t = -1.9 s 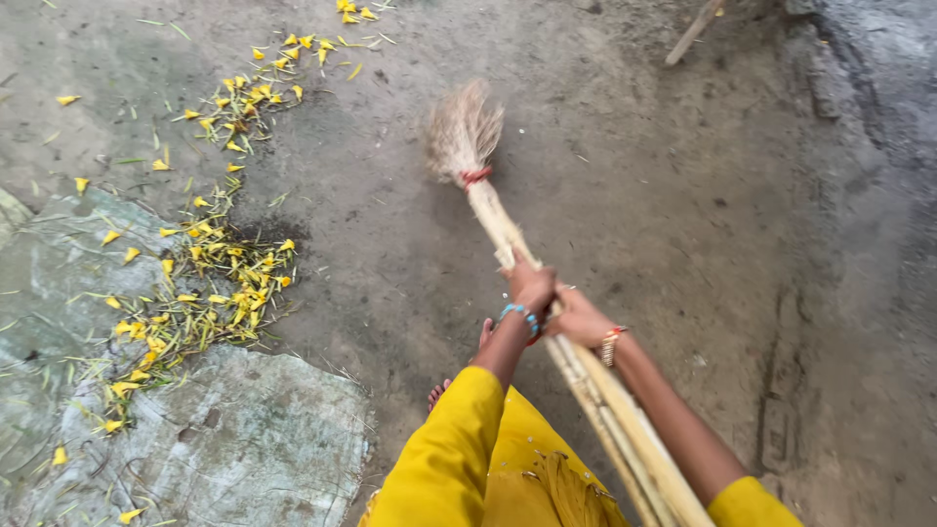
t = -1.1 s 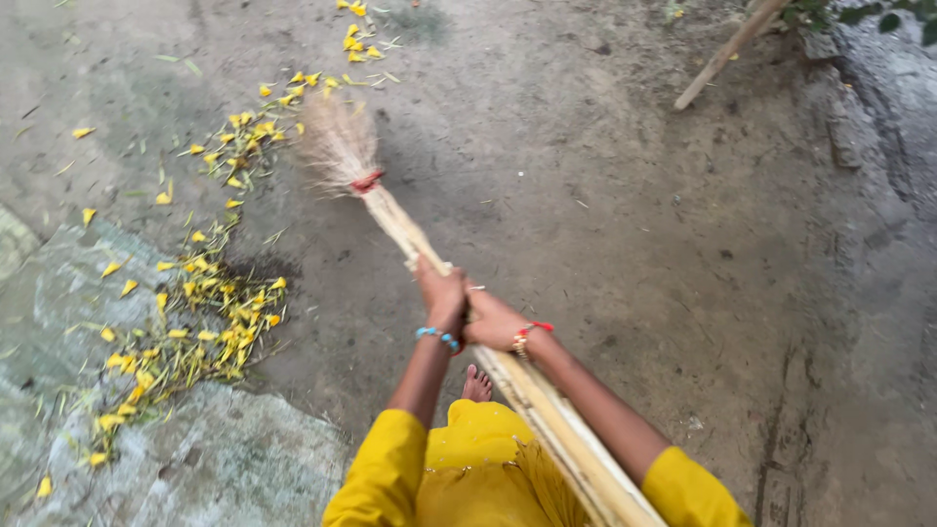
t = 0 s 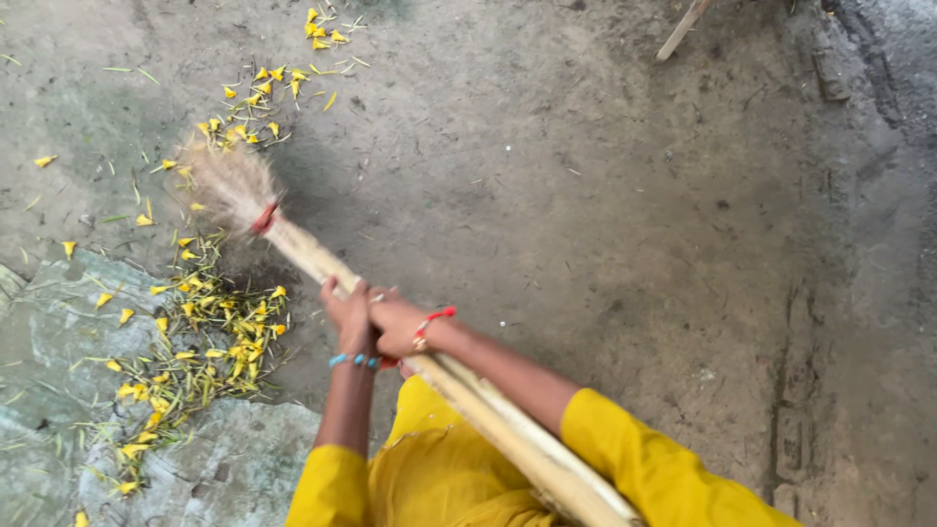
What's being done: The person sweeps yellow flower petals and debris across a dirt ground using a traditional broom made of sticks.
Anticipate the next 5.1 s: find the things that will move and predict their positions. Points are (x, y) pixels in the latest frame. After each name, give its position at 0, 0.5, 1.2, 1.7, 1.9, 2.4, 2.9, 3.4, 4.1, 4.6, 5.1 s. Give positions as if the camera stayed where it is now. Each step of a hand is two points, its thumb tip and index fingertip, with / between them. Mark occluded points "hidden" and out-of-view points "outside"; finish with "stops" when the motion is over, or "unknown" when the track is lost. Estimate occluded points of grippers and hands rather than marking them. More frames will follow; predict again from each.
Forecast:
stick broom with red binding: (340, 278) (520, 222) (330, 236) (444, 174) (497, 165) (353, 192) (335, 152) (464, 134) (303, 149) (482, 126) (295, 144)
left hand: (367, 286)/(337, 278) (548, 242)/(523, 221) (360, 248)/(324, 239) (462, 184)/(420, 167) (517, 179)/(479, 154) (382, 203)/(348, 192) (368, 163)/(338, 148) (495, 156)/(490, 140) (341, 163)/(331, 155) (511, 143)/(504, 130) (330, 155)/(318, 147)
right hand: (386, 346)/(377, 338) (542, 298)/(533, 259) (370, 295)/(365, 286) (459, 242)/(454, 200) (510, 242)/(511, 194) (385, 246)/(377, 240) (364, 221)/(350, 190) (485, 202)/(477, 182) (349, 215)/(339, 187) (507, 189)/(493, 153) (339, 199)/(326, 186)

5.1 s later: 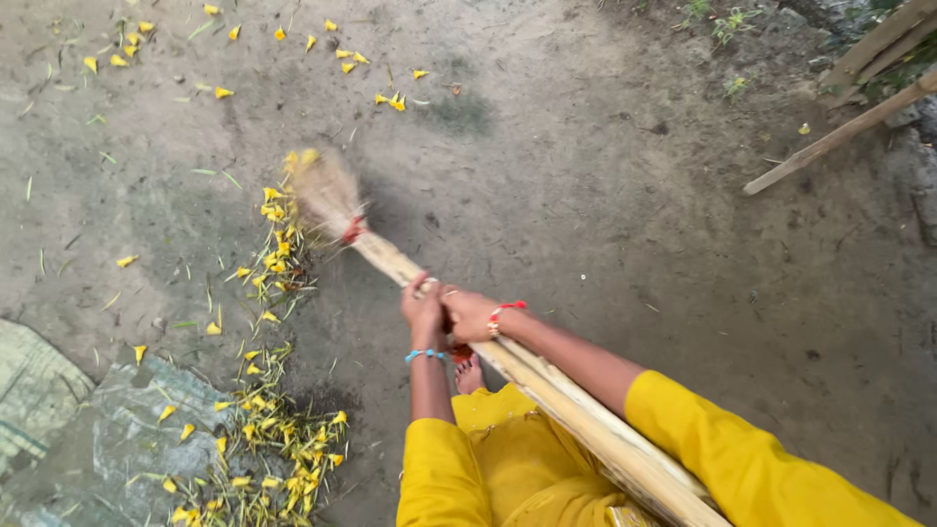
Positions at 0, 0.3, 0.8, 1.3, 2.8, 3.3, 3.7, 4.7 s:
stick broom with red binding: (411, 277) (418, 249) (592, 176) (497, 232) (607, 189) (431, 215) (556, 166) (499, 196)
left hand: (438, 283)/(427, 273) (444, 254)/(431, 243) (623, 191)/(611, 179) (524, 237)/(514, 227) (632, 204)/(621, 196) (459, 221)/(447, 217) (585, 181)/(573, 173) (527, 202)/(516, 197)
right hand: (453, 337)/(441, 323) (465, 312)/(456, 283) (632, 242)/(622, 223) (531, 278)/(520, 270) (633, 247)/(627, 236) (477, 268)/(471, 249) (596, 233)/(583, 214) (540, 252)/(531, 241)

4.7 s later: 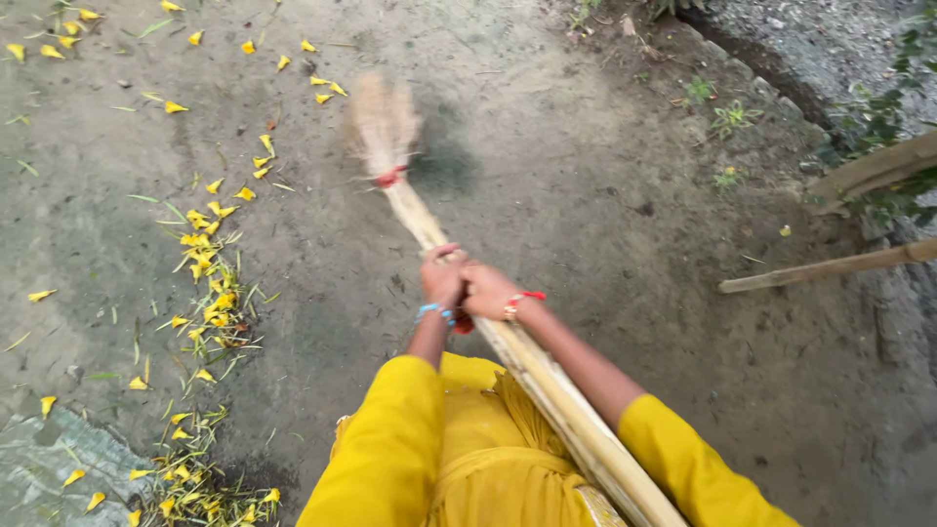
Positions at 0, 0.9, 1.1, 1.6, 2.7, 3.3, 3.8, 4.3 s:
stick broom with red binding: (435, 243) (550, 184) (617, 182) (463, 218) (600, 200) (399, 225) (476, 169) (571, 166)
left hand: (465, 252)/(456, 245) (581, 198)/(568, 187) (646, 203)/(633, 195) (495, 228)/(483, 223) (635, 216)/(620, 209) (431, 226)/(418, 223) (512, 177)/(498, 171) (608, 182)/(597, 176)
right hand: (465, 305)/(459, 293) (582, 251)/(571, 225) (642, 254)/(632, 229) (509, 278)/(502, 266) (636, 264)/(625, 247) (453, 277)/(443, 258) (529, 235)/(516, 214) (610, 230)/(602, 215)

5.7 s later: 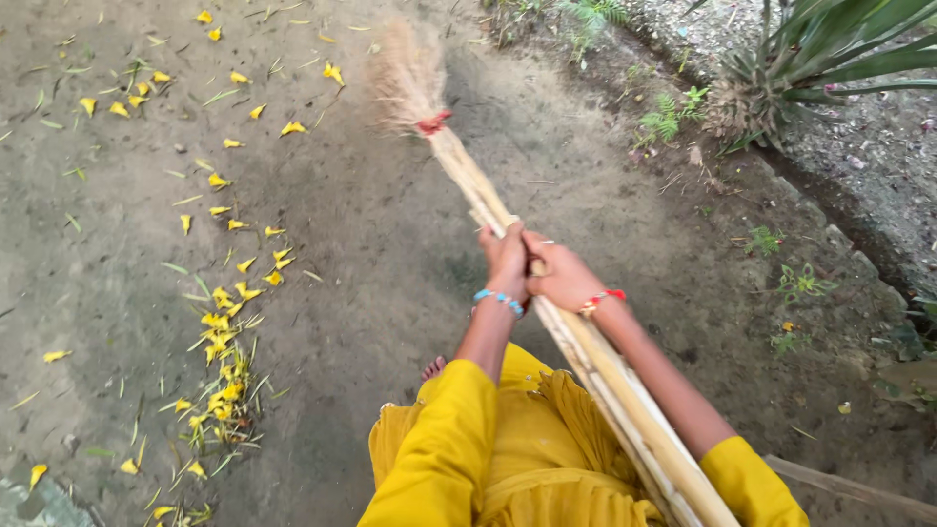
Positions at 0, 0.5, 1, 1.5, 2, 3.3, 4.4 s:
stick broom with red binding: (499, 221) (587, 224) (438, 255) (455, 226) (630, 175) (477, 183) (434, 177)
left hand: (520, 220)/(494, 219) (614, 228)/(576, 229) (457, 251)/(438, 257) (475, 225)/(449, 228) (648, 183)/(616, 186) (493, 188)/(476, 190) (458, 184)/(435, 188)
right hand: (528, 285)/(516, 237) (621, 273)/(610, 257) (484, 299)/(470, 278) (512, 297)/(482, 241) (655, 246)/(640, 220) (506, 245)/(491, 235) (477, 232)/(467, 220)

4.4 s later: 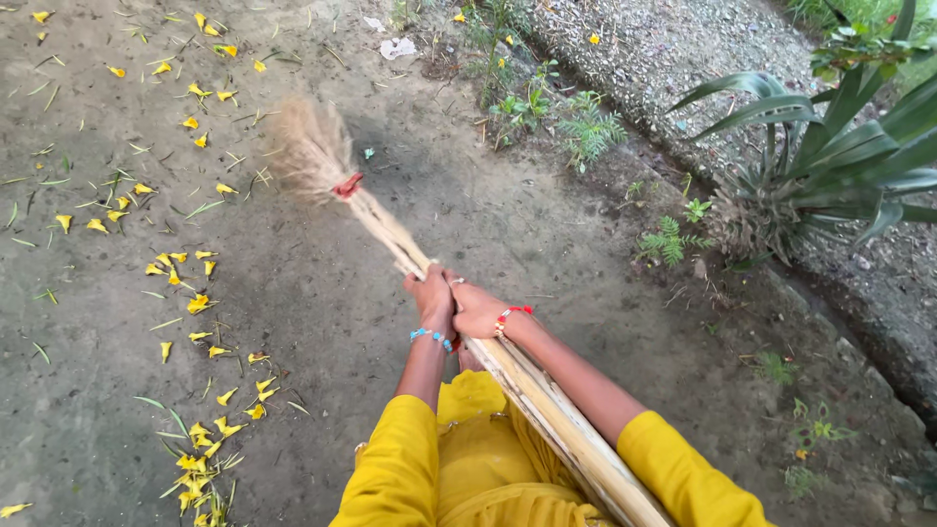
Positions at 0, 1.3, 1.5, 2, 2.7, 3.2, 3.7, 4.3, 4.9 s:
stick broom with red binding: (416, 263) (523, 266) (503, 247) (548, 272) (524, 276) (430, 264) (560, 251) (438, 243) (570, 222)
left hand: (440, 267)/(420, 270) (547, 271)/(519, 269) (524, 252)/(492, 251) (569, 277)/(535, 273) (546, 282)/(524, 281) (454, 268)/(424, 270) (580, 261)/(546, 256) (460, 245)/(436, 249) (591, 225)/(557, 228)
right hand: (460, 319)/(450, 305) (554, 314)/(543, 275) (535, 303)/(521, 266) (579, 329)/(562, 298) (553, 325)/(539, 301) (468, 318)/(458, 287) (580, 308)/(569, 284) (478, 292)/(468, 264) (600, 267)/(592, 252)

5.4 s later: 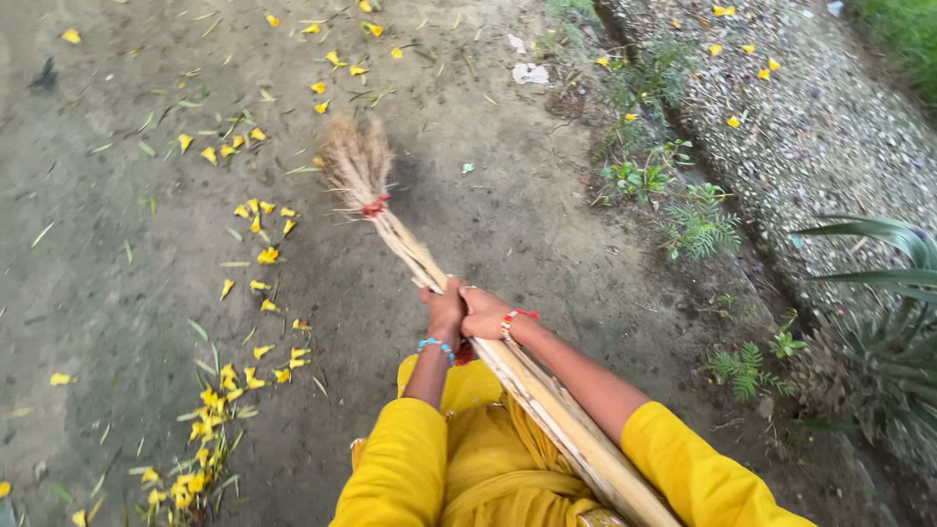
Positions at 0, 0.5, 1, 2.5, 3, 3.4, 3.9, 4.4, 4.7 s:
stick broom with red binding: (433, 278) (477, 288) (479, 324) (312, 317) (266, 459) outside outside outside outside
left hand: (458, 280)/(432, 285) (502, 292)/(476, 289) (505, 325)/(483, 324) (333, 302)/(313, 321) (277, 435)/(273, 455) outside outside outside outside
right hand: (465, 328)/(459, 297) (512, 348)/(507, 305) (511, 373)/(504, 352) (372, 344)/(355, 322) (338, 454)/(308, 444) outside outside outside outside

